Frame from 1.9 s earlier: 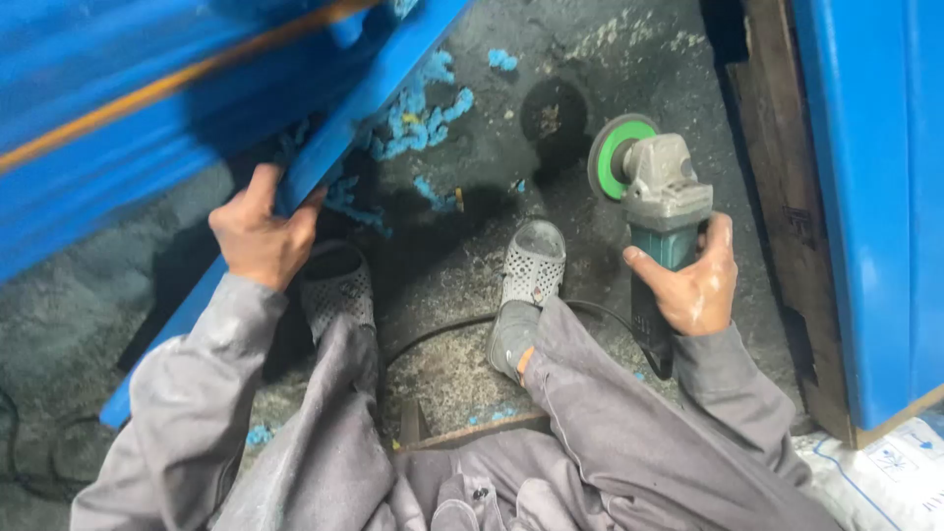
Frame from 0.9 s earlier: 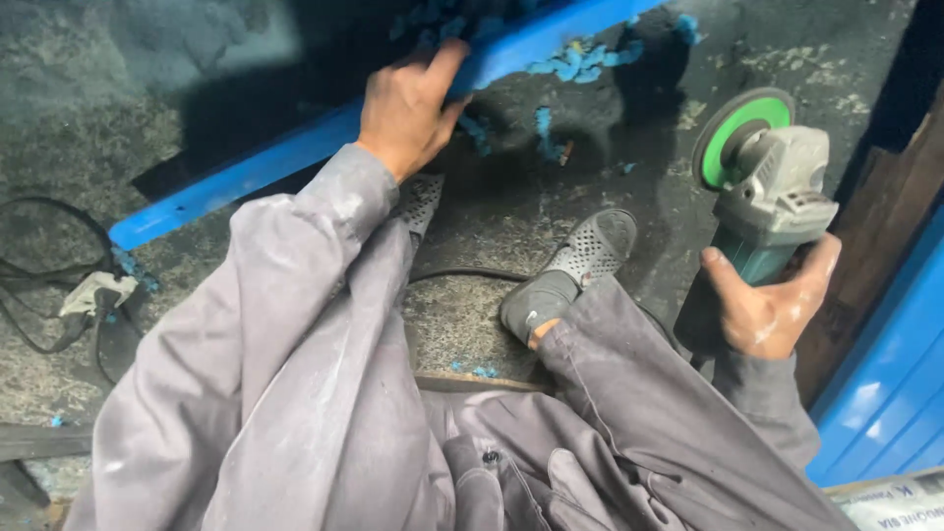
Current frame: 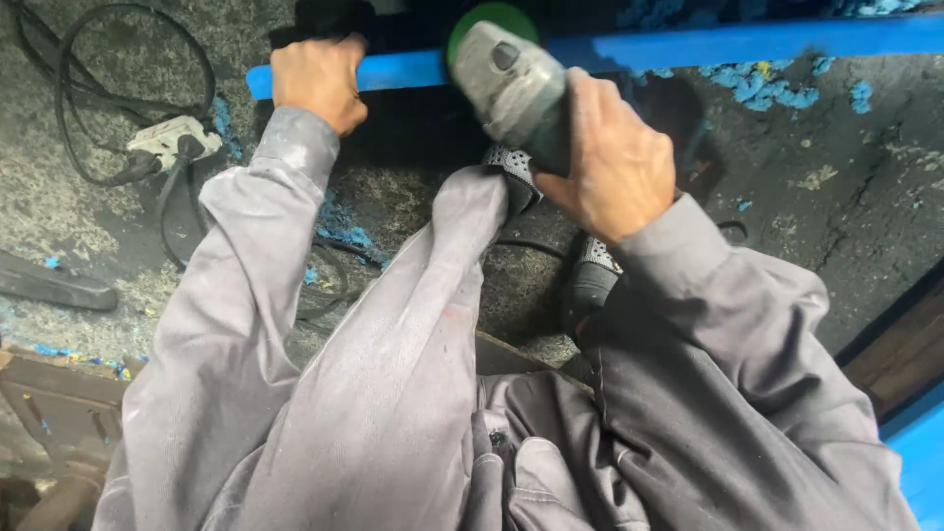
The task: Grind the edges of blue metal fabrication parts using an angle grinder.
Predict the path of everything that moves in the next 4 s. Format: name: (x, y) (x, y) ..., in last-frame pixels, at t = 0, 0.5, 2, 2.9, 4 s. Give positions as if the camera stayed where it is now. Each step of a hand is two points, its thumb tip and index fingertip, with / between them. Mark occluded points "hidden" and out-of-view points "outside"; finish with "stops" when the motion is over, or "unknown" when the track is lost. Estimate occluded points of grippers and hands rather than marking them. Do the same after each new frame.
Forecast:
angle grinder with green disc: (543, 125) outside (910, 212) (437, 94) outside
long blue metal panel: (619, 53) (584, 50) (691, 28) (600, 32) (724, 41)
left hand: (347, 95)/(350, 69) (319, 76)/(318, 65) (344, 53)/(323, 33) (350, 51)/(334, 23) (468, 100)/(448, 40)
right hand: (537, 181)/(573, 70) outside (851, 249)/outside (432, 143)/(451, 68) (875, 328)/outside

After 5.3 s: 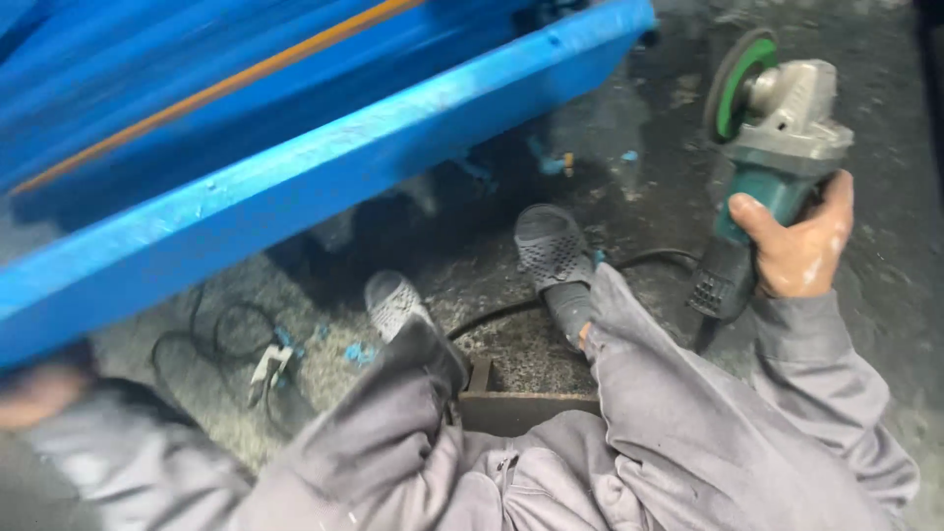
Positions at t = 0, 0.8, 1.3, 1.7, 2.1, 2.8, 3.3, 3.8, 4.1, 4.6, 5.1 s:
angle grinder with green disc: (770, 184) (735, 185) (712, 199) (570, 167) (506, 173) (677, 91) (736, 58) (763, 50) (723, 53) (699, 50) (676, 46)
long blue metal panel: hidden (360, 174) (381, 200) (377, 214) (366, 218) (365, 215) (369, 215) (370, 214) (367, 212) (368, 220) (355, 238)
right hand: (736, 205)/(792, 165) (701, 214)/(757, 165) (675, 217)/(734, 168) (555, 210)/(592, 141) (516, 211)/(521, 133) (661, 126)/(717, 48) (721, 96)/(769, 44) (738, 91)/(787, 44) (708, 92)/(746, 33) unknown

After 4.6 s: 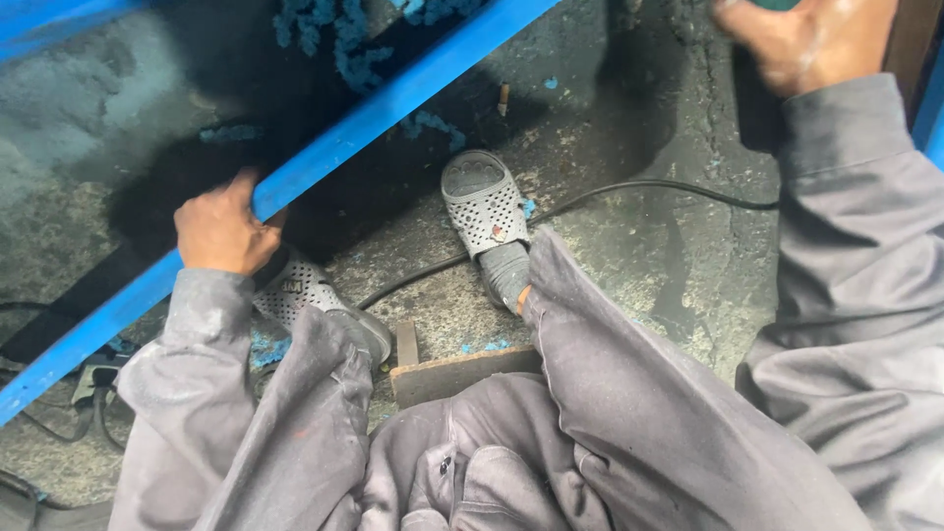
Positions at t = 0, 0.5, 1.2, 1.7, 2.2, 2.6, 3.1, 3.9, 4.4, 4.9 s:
angle grinder with green disc: (716, 8) outside (326, 215) (482, 128) (365, 185) (492, 92) (446, 139) (597, 151) (600, 141) (451, 63)
long blue metal panel: (295, 177) (277, 198) (247, 206) (257, 205) (265, 188) (267, 187) (261, 193) (211, 144) (279, 88) (353, 82)
left hand: (278, 209)/(259, 185) (275, 220)/(255, 205) (236, 230)/(227, 218) (230, 239)/(224, 224) (220, 239)/(210, 234) (219, 238)/(214, 229) (229, 234)/(215, 224) (234, 160)/(204, 134) (308, 91)/(276, 37) (200, 306)/(168, 287)

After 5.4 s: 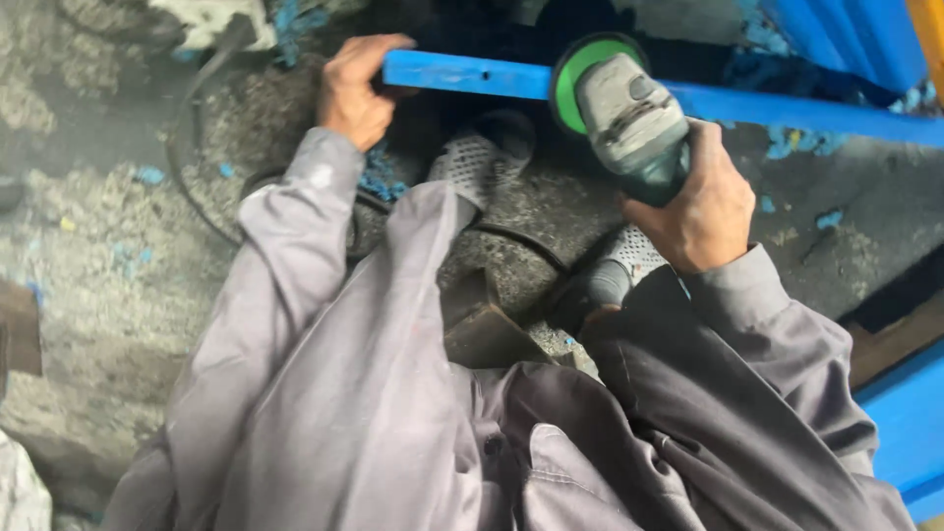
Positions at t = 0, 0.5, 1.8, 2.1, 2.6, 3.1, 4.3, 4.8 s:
angle grinder with green disc: (649, 159) (456, 122) (799, 239) (695, 174) (457, 117) (718, 192) (838, 376) (832, 401)
long blue metal panel: (693, 103) (594, 91) (689, 92) (680, 93) (604, 95) (633, 99) (906, 410) (906, 410)
left hand: (410, 84)/(406, 45) (391, 76)/(384, 40) (376, 74)/(381, 23) (386, 76)/(384, 25) (393, 76)/(386, 28) (378, 85)/(375, 32) (723, 418)/(782, 397) (732, 428)/(802, 416)
right hand: (625, 198)/(684, 125) (467, 170)/(478, 83) (757, 251)/(828, 235) (662, 206)/(734, 150) (467, 168)/(484, 77) (683, 211)/(751, 171) (836, 386)/(824, 353) (830, 401)/(827, 374)

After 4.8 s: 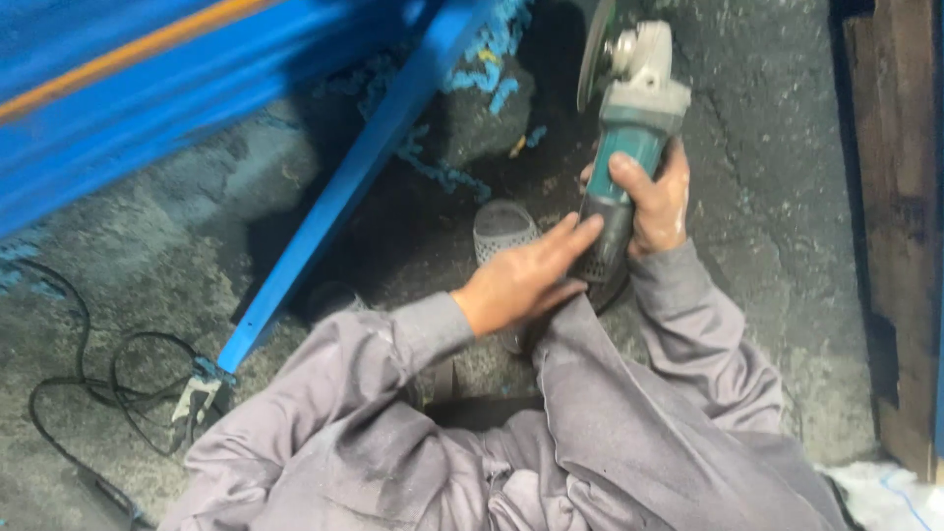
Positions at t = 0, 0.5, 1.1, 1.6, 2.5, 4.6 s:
angle grinder with green disc: (630, 148) (603, 146) (640, 168) (632, 161) (626, 155) hidden
long blue metal panel: (376, 140) (376, 140) (376, 140) (376, 140) (358, 138) (583, 80)
left hand: (579, 287)/(589, 214) (587, 259)/(544, 113) (604, 225)/(588, 139) (678, 260)/(659, 128) (304, 310)/(259, 266) (258, 294)/(165, 223)
right hand: (616, 155)/(633, 115) (646, 145)/(675, 122) (574, 171)/(651, 132) unknown

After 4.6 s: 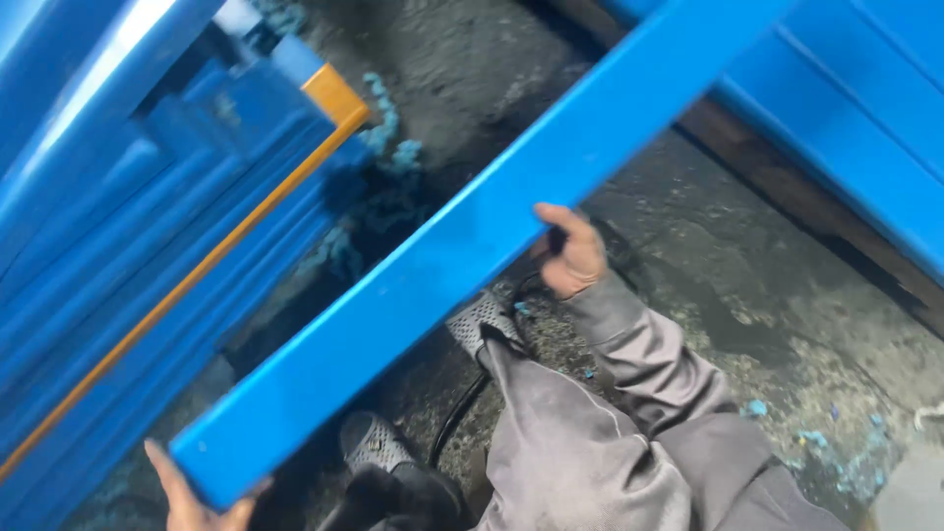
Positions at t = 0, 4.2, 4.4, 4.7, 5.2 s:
angle grinder with green disc: hidden hidden (681, 227) (623, 230) (366, 514)
long blue metal panel: hidden outside outside outside (29, 516)
left hand: (255, 501)/(165, 468) outside outside outside outside

